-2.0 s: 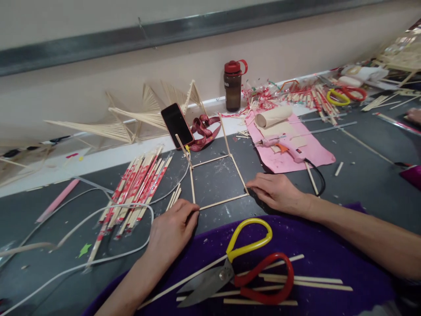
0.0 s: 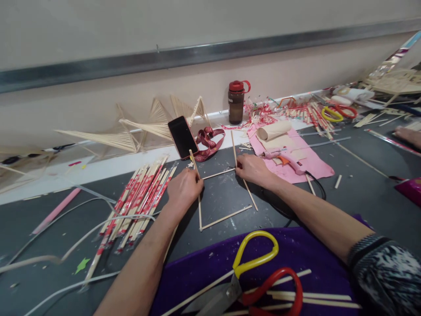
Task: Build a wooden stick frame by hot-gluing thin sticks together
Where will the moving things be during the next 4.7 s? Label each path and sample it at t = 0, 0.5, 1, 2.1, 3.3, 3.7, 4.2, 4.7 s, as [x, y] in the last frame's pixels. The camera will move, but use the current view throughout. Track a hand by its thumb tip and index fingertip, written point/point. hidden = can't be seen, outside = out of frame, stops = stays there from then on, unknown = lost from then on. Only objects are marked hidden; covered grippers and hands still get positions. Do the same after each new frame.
wooden stick frame: [222, 188] [221, 184] [223, 180] stops
left hand: [201, 179]/[198, 181] [202, 177]/[197, 176] [234, 205]/[231, 206] [242, 207]/[238, 208] stops
right hand: [239, 167]/[238, 167] [239, 164]/[240, 165] [265, 149]/[262, 152] [265, 184]/[262, 185] [259, 200]/[257, 199] [253, 207]/[250, 202] [248, 204]/[248, 201] [249, 201]/[249, 200]

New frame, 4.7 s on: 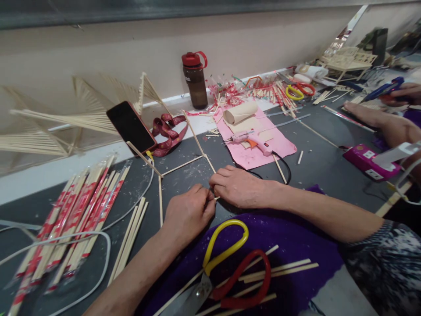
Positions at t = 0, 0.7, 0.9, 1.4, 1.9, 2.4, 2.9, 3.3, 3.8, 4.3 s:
pink hot glue gun: [251, 139] [251, 139] [251, 139] [251, 139] [251, 139] [251, 139] [251, 139] [246, 114] [246, 117] [250, 119]
right hand: [216, 194]/[217, 193] [222, 161]/[226, 168] [224, 160]/[232, 172] [234, 112]/[241, 125] [213, 114]/[205, 111] [252, 126]/[252, 129] [256, 146]/[262, 143] [258, 134]/[255, 132] [252, 132]/[251, 129] [249, 136]/[241, 129]

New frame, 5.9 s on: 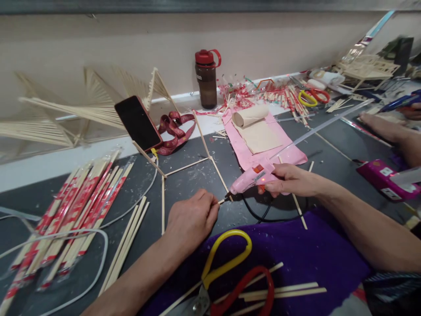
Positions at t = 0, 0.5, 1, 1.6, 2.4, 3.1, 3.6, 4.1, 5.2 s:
pink hot glue gun: [256, 176] [258, 174] [257, 176] [257, 175] [256, 175] [258, 162] [258, 154] [255, 155] [263, 140]
right hand: [265, 189]/[261, 189] [267, 189]/[258, 188] [265, 190]/[260, 192] [264, 189]/[265, 191] [263, 188]/[269, 190] [270, 172]/[260, 173] [273, 185]/[252, 163] [272, 188]/[252, 167] [267, 144]/[271, 139]

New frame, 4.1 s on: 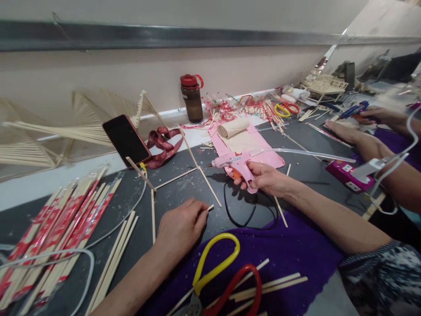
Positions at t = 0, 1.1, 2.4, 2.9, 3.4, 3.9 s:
pink hot glue gun: [237, 163] [245, 149] [240, 154] stops
right hand: [253, 191]/[235, 174] [249, 152]/[253, 148] [230, 204]/[225, 202] [222, 207]/[224, 205] stops

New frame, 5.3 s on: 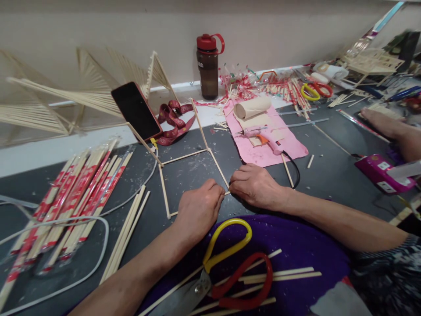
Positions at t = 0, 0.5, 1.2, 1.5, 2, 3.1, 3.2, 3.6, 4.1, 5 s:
wooden stick frame: [191, 171] [192, 170] [192, 173] [191, 176] [191, 173] [197, 169] [197, 169] [197, 169] [199, 169] [201, 173]
left hand: [224, 194]/[221, 198] [224, 196]/[222, 198] [156, 178]/[160, 176] [159, 198]/[168, 195] [162, 200]/[169, 197] [161, 197]/[167, 195] [162, 198]/[168, 194] [161, 187]/[166, 183] [179, 160]/[175, 154] [171, 164]/[170, 166]
right hand: [233, 188]/[233, 192] [236, 185]/[234, 187] [238, 189]/[236, 189] [239, 191]/[236, 191] [239, 174]/[237, 174] [227, 108]/[224, 110] [226, 108]/[224, 109] [233, 136]/[227, 136] [223, 146]/[224, 146] [225, 131]/[226, 130]

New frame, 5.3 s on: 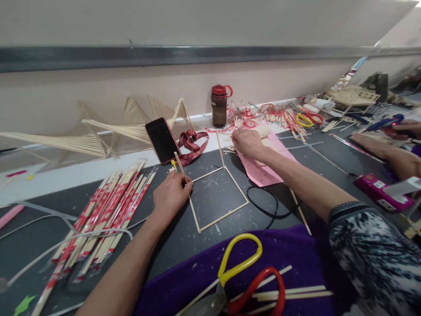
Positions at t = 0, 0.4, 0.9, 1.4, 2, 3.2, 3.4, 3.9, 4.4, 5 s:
left hand: [190, 182]/[188, 184] [190, 182]/[189, 185] [190, 183]/[189, 186] [191, 183]/[189, 186] [191, 184]/[189, 186] [191, 184]/[189, 185] [191, 184]/[189, 185] [191, 183]/[189, 185] [182, 188]/[176, 191] [298, 211]/[297, 207]
right hand: [237, 140]/[234, 138] [232, 157]/[233, 158] [225, 173]/[226, 172] [236, 178]/[235, 180] [249, 219]/[249, 223] [293, 164]/[292, 165] [303, 160]/[304, 160] [310, 154]/[312, 155] [296, 161]/[298, 162] [307, 174]/[302, 179]

